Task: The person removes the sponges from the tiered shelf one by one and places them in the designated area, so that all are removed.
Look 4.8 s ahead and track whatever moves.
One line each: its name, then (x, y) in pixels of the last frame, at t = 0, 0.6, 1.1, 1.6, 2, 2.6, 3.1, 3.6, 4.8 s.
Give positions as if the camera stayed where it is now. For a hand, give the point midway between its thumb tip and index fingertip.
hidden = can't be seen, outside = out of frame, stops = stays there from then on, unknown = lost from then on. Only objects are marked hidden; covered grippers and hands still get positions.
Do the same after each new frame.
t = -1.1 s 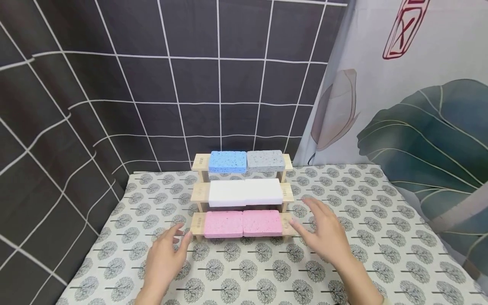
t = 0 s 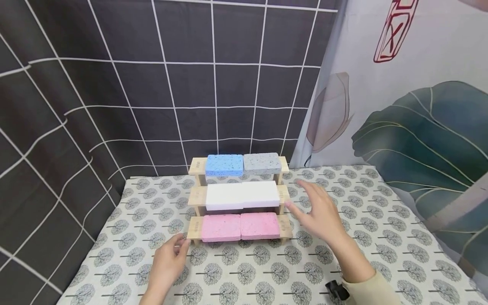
right hand: (295, 191) (292, 183) (292, 180) (291, 179) (288, 177) (285, 168) (282, 166) (280, 163) (272, 159)

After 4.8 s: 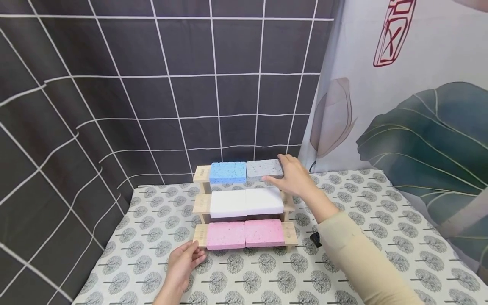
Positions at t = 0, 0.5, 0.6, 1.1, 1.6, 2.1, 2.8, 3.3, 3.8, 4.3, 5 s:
gray sponge: (265, 169) (264, 170) (264, 170) (268, 169) (273, 168) (281, 170) (294, 173) (299, 175) (308, 177) (314, 177) (317, 183)
right hand: (274, 165) (272, 168) (273, 168) (275, 167) (281, 166) (290, 169) (301, 171) (308, 174) (316, 177) (323, 177) (326, 183)

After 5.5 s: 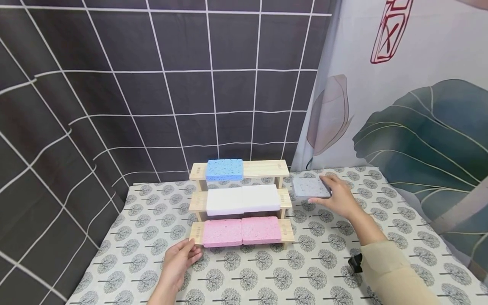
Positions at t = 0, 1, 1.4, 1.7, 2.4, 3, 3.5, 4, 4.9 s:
gray sponge: (311, 188) (307, 197) (305, 203) (304, 206) (304, 208) stops
right hand: (320, 188) (316, 197) (315, 203) (313, 206) (314, 210) (312, 194) (317, 175) (314, 168) (304, 166)

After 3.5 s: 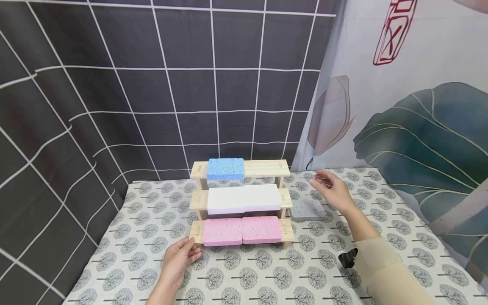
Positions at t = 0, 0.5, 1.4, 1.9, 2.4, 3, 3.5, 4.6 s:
right hand: (318, 176) (315, 168) (305, 166) (300, 165) (286, 163) (275, 163) (263, 163) (252, 164)

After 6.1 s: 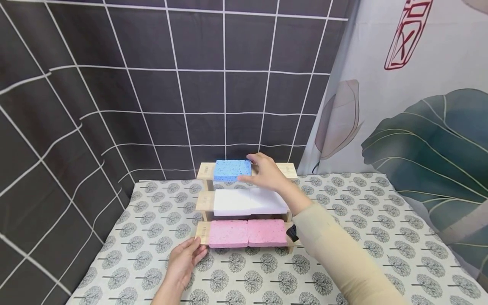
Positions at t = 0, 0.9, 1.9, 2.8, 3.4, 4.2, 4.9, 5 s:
blue sponge: (233, 170) (233, 170) (245, 169) (259, 169) (270, 169) (276, 168) (284, 170) (286, 170)
right hand: (245, 168) (244, 170) (255, 169) (270, 169) (281, 170) (288, 169) (297, 170) (298, 169)

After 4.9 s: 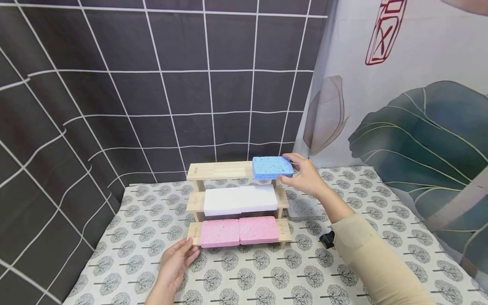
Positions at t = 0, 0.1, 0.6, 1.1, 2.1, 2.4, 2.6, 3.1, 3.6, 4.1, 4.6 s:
blue sponge: (272, 167) (274, 168) (279, 168) (286, 167) (297, 168) (301, 168) (303, 168) (308, 169) (312, 170) (317, 174) (322, 177)
right hand: (285, 166) (286, 166) (291, 166) (298, 166) (311, 166) (313, 166) (316, 167) (321, 168) (326, 170) (331, 173) (335, 177)

